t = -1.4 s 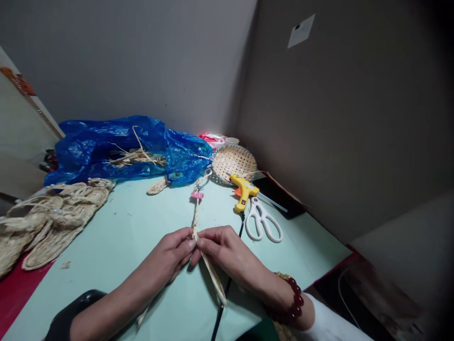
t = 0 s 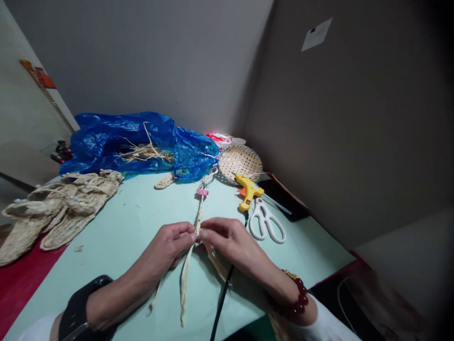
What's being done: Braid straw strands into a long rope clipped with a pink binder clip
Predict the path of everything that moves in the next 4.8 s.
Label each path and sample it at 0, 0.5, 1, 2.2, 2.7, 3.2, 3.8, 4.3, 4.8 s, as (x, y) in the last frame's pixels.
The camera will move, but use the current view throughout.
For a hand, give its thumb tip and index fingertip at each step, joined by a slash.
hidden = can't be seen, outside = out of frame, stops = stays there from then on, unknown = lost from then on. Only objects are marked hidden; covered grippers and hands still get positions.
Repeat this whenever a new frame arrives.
left hand: (203, 232)/(199, 244) (198, 237)/(193, 257) (203, 250)/(196, 265) (201, 236)/(192, 248) (203, 240)/(196, 249) (200, 244)/(195, 259) (196, 277)/(204, 291) (208, 238)/(202, 248) (200, 242)/(192, 259)
right hand: (204, 229)/(199, 232) (203, 234)/(202, 250) (200, 234)/(199, 250) (200, 263)/(197, 270) (199, 238)/(196, 246) (200, 240)/(202, 245) (203, 242)/(205, 243) (201, 242)/(203, 245) (203, 249)/(205, 256)

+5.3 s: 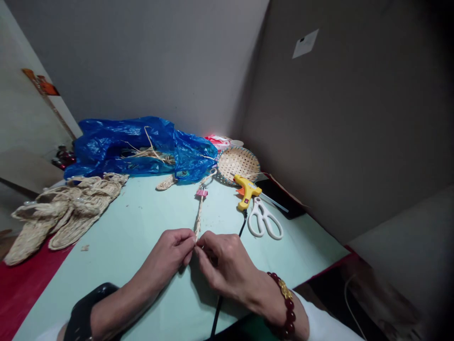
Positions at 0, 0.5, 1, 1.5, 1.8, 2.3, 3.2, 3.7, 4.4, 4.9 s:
left hand: (200, 239)/(193, 255) (201, 237)/(198, 249) (195, 241)/(187, 265) (194, 260)/(201, 265) (199, 257)/(193, 269) (204, 238)/(198, 249) (201, 238)/(196, 252) (200, 244)/(196, 270) (196, 267)/(200, 283) (202, 239)/(200, 251)
right hand: (199, 248)/(201, 258) (198, 233)/(198, 242) (201, 236)/(204, 256) (202, 240)/(207, 256) (200, 240)/(195, 255) (203, 241)/(207, 257) (199, 244)/(200, 245) (198, 241)/(201, 249) (195, 246)/(202, 247) (201, 245)/(199, 253)

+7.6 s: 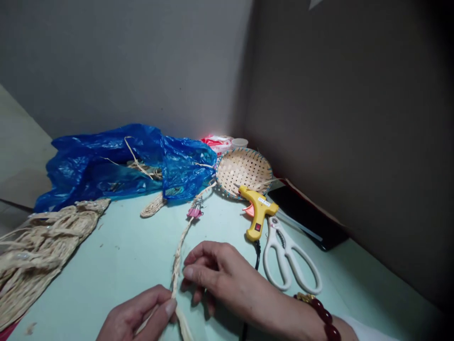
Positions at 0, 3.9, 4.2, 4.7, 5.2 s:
braided straw rope with coiled oval end: hidden (204, 244) (206, 239) (207, 229) (170, 205)
right hand: (186, 272)/(184, 275) (189, 201)/(185, 186) (190, 195)/(186, 181) (164, 169)/(164, 161) (154, 83)/(153, 84)

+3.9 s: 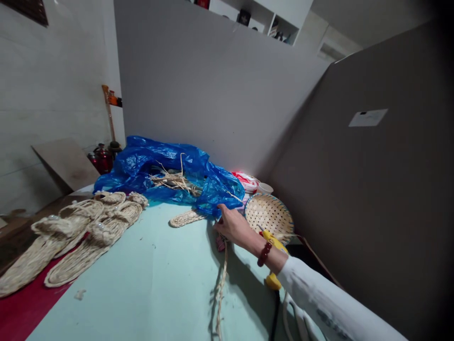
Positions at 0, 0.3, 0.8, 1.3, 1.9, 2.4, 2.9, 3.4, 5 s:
braided straw rope with coiled oval end: (223, 273) (224, 268) (257, 261) (207, 224) (199, 223) (201, 220) (204, 222) (207, 225) (208, 226)
right hand: (220, 226)/(218, 211) (220, 220)/(219, 206) (233, 199)/(229, 192) (234, 133)/(231, 133) (229, 240)/(223, 243) (227, 233)/(222, 237) (225, 233)/(220, 237) (226, 232)/(220, 236) (227, 234)/(227, 240)

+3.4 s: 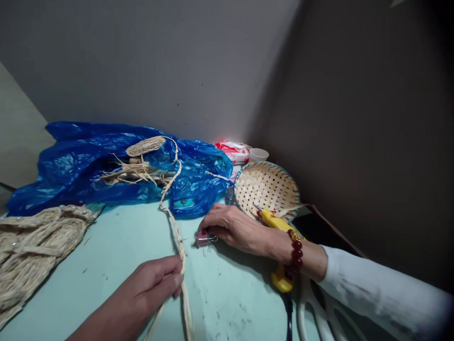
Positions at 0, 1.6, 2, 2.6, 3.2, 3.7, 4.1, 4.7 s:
braided straw rope with coiled oval end: (175, 229) (177, 231) (175, 231) (183, 226) (188, 222) (195, 224) (194, 221) (193, 217)
pink binder clip: (203, 238) (199, 240) (192, 240) (193, 240) (197, 238) (204, 239) (196, 244) (193, 239)
left hand: (189, 273)/(181, 296) (189, 273)/(178, 302) (189, 280)/(180, 300) (195, 272)/(196, 293) (192, 265)/(191, 290) (194, 266)/(182, 288) unknown
right hand: (208, 229)/(200, 237) (209, 232)/(212, 238) (205, 233)/(207, 236) (203, 242)/(204, 231) (203, 235)/(202, 236) (210, 234)/(206, 237) (205, 240)/(200, 242) (202, 231)/(195, 230)

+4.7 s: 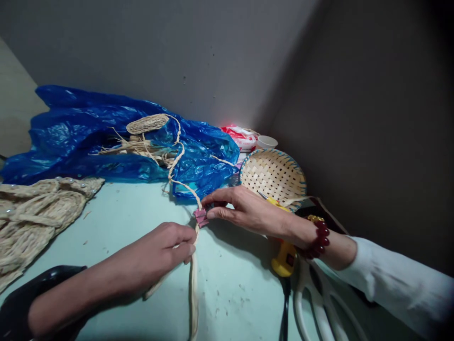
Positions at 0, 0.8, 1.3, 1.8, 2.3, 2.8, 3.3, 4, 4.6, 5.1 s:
braided straw rope with coiled oval end: (196, 199) (181, 240) (172, 255) (183, 243) (191, 233) (189, 215) (192, 204) (196, 200) (197, 197) (203, 199)
pink binder clip: (201, 218) hidden hidden outside outside (202, 291) (209, 225) (209, 214) (208, 212) (213, 223)
left hand: (195, 244)/(185, 259) (199, 316)/(185, 337) outside unknown
right hand: (207, 213)/(199, 212) (213, 308)/(203, 308) (219, 279)/(206, 257) (217, 278)/(198, 271) (241, 238)/(230, 243) (228, 210)/(229, 213) (232, 189)/(226, 197) (232, 193)/(231, 199) (225, 194)/(224, 200) (228, 214)/(231, 221)

